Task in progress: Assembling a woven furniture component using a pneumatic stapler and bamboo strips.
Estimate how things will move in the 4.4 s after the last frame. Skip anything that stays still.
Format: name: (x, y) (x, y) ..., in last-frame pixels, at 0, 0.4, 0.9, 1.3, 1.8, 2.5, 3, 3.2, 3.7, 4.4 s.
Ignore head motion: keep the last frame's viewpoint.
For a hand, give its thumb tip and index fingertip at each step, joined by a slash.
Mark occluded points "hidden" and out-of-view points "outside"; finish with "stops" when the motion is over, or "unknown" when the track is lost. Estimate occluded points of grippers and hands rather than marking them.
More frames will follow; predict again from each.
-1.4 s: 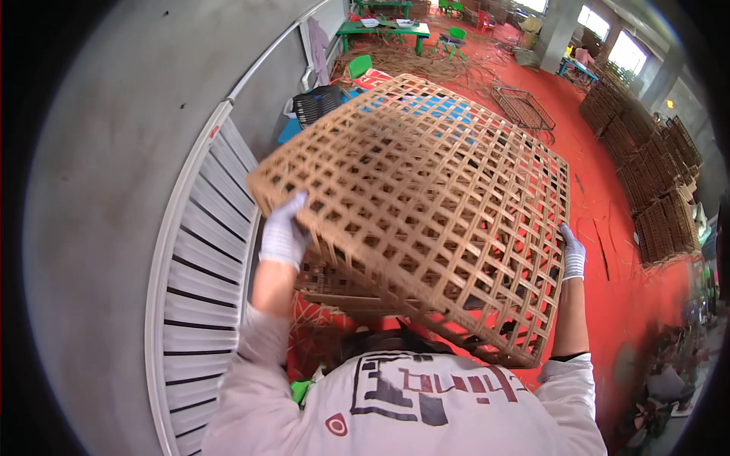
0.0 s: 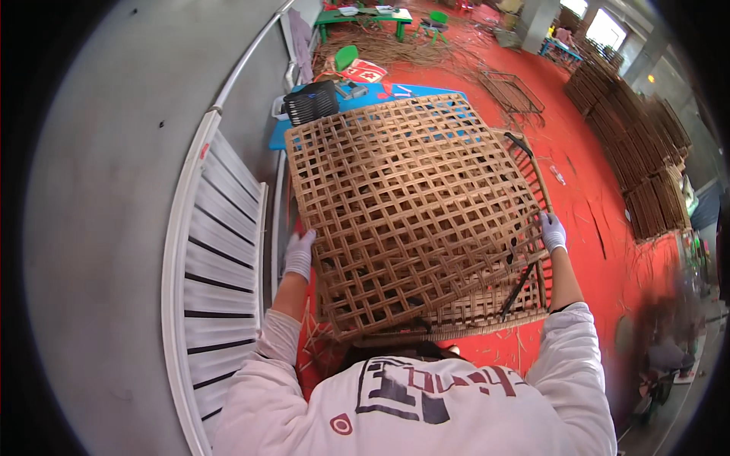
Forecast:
finished woven lattice frame: (413, 207) (408, 212) (411, 216) (411, 219) (416, 218) (399, 228) (420, 219) (485, 171) stops
left hand: (314, 229)/(302, 231) (289, 217)/(288, 222) (300, 211)/(294, 213) (298, 211)/(297, 211) (274, 224)/(265, 219) (282, 255)/(284, 257) (342, 252)/(331, 233) (435, 273)/(435, 252) (569, 318)/(578, 308) (607, 312)/(604, 306)
right hand: (540, 211)/(543, 217) (547, 230)/(539, 249) (540, 266)/(531, 284) (539, 266)/(531, 281) (536, 263)/(533, 270) (534, 255)/(531, 264) (650, 331)/(654, 305) (666, 399)/(684, 363) unknown

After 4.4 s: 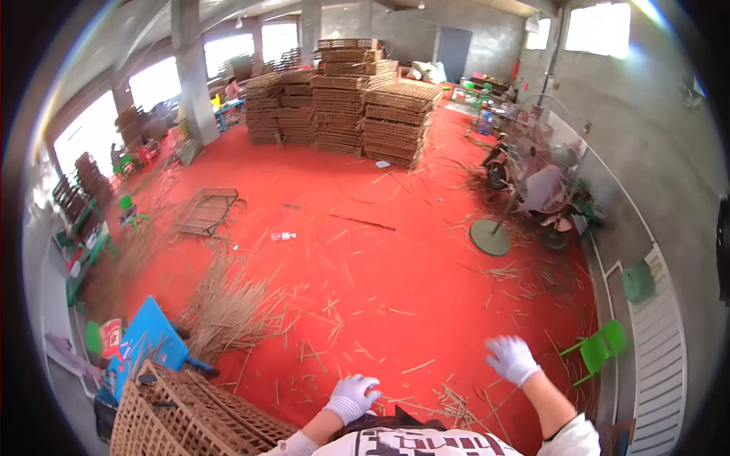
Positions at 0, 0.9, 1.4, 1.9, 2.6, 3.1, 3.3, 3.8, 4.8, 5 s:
left hand: (379, 394)/(374, 385) (335, 403)/(339, 407) (264, 328)/(267, 334) (304, 349)/(312, 354) (257, 305)/(263, 312) (164, 306)/(168, 309) (164, 287)/(168, 292) (155, 260)/(156, 264) (141, 243)/(142, 244) (144, 241)/(145, 242)
right hand: (487, 359)/(490, 344) (426, 215)/(425, 217) (381, 261)/(383, 262) (297, 238)/(299, 240) (232, 229)/(234, 231) (232, 225)/(233, 227) (240, 228)/(243, 228) (183, 209)/(187, 211) (194, 215)/(197, 218) (198, 222)/(201, 223)

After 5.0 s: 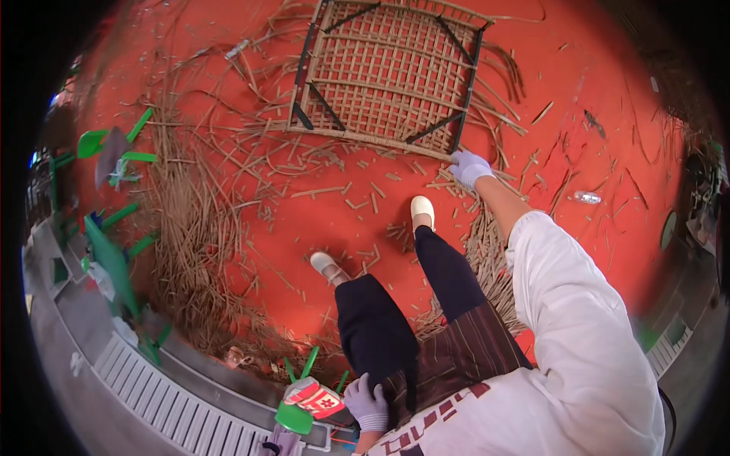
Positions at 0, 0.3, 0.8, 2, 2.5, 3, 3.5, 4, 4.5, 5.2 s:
unfinished woven frame with black bars and loose strips: (388, 72) (381, 90) (353, 83) (317, 363) (326, 347) (333, 335) (334, 333) (333, 335) (341, 315) (363, 321)
left hand: (380, 385)/(366, 375) (361, 343)/(350, 330) (315, 337)/(310, 325) (244, 410)/(243, 408) (259, 432)/(258, 427) (285, 422)/(286, 419) (297, 367)/(293, 358) (289, 371)/(272, 368) (273, 378)/(255, 379) (348, 424)/(340, 417)
right hand: (452, 166)/(455, 160) (415, 158)/(420, 142) (403, 121)/(438, 115) (319, 385)/(356, 384) unknown

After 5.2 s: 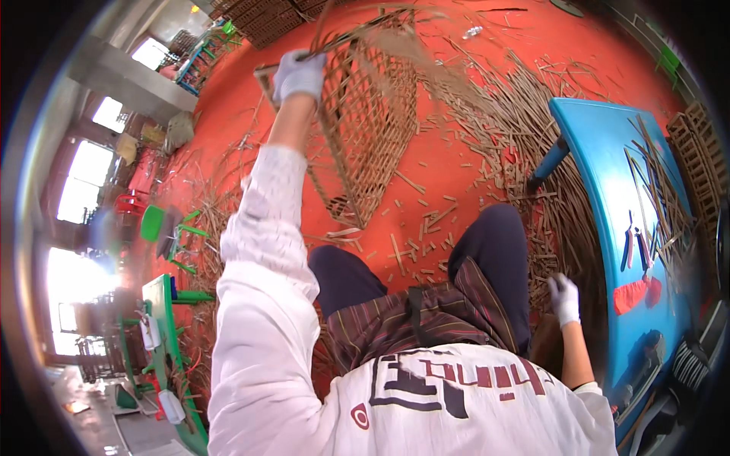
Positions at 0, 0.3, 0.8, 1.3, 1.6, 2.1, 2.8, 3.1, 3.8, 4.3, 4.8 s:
unfinished woven frame with black bars and loose strips: (365, 120) (388, 108) (383, 129) (424, 79) (412, 71) (423, 94) (432, 99) (431, 93) (392, 100) (407, 116) (418, 164)
left hand: (322, 55)/(309, 58) (387, 17)/(367, 12) (388, 19)/outside (362, 150)/(363, 145) (350, 135)/(348, 139) (348, 100)/(344, 103) (323, 128)/(320, 115) (340, 120)/(337, 111) (307, 86)/(307, 92) (346, 41)/(332, 43) (485, 56)/(461, 38)
right hand: (551, 281)/(553, 278) (476, 173)/(476, 165) (399, 100)/(415, 106) (432, 70)/(432, 83) (420, 60)/(421, 75) (457, 75)/(454, 92) (487, 71)/(481, 89) (492, 71)/(487, 89) (478, 47)/(472, 68) (502, 78)/(501, 99) (550, 76)/(548, 69)

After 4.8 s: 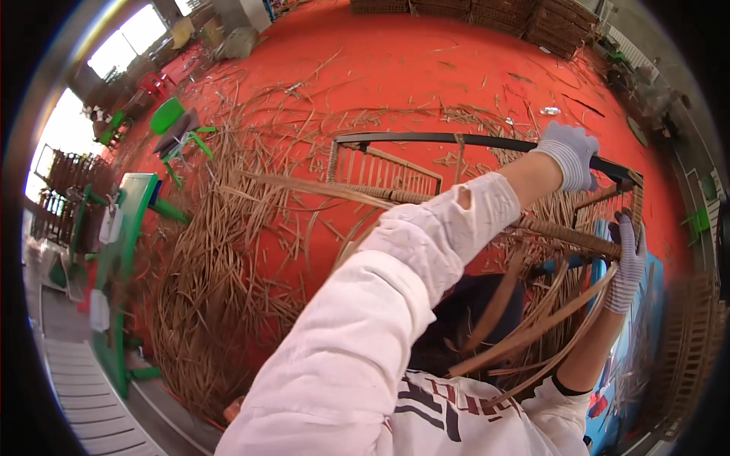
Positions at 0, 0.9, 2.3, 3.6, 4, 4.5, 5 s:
unfinished woven frame with black bars and loose strips: (485, 222) (483, 215) (439, 190) (444, 183) (444, 203) (451, 210) (444, 202)
left hand: (596, 178)/(586, 148) (368, 152)/(371, 156) (333, 95)/(333, 103) (317, 103)/(325, 106) (323, 120)/(332, 117) (309, 128)/(311, 132) (326, 124)/(321, 127)
right hand: (626, 222)/(625, 212) (648, 260)/(643, 258) outside outside (535, 380)/(538, 376) (467, 390)/(481, 383) (462, 402)/(464, 399)

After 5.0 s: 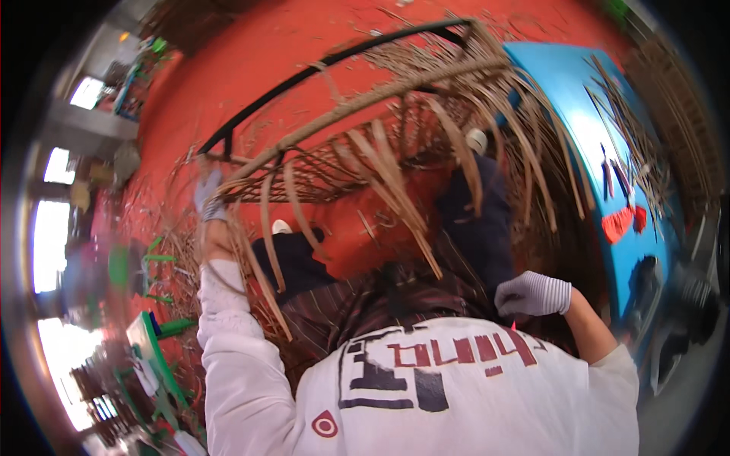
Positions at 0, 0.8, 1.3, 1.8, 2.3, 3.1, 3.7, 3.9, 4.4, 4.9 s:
unfinished woven frame with black bars and loose strips: (359, 142) (363, 146) (356, 171) (358, 174) (359, 174) (379, 147) (380, 145) (386, 141) (395, 148) (377, 151)
left hand: (217, 169)/(218, 174) (243, 178)/(234, 184) (228, 218)/(237, 208) (228, 210)/(235, 202) (224, 199)/(213, 191) (216, 169)/(214, 163) (217, 168)/(213, 161) (231, 169)/(222, 161) (240, 165)/(230, 159) (249, 173)/(237, 167)
right hand: (496, 304)/(497, 299) (351, 331)/(351, 323) (325, 160)/(312, 147) (313, 281)/(287, 292) (340, 292)/(315, 301) (612, 228)/(607, 219) (616, 162)/(621, 166) (618, 162)/(624, 161) (618, 167)/(623, 165) (457, 89)/(457, 87)

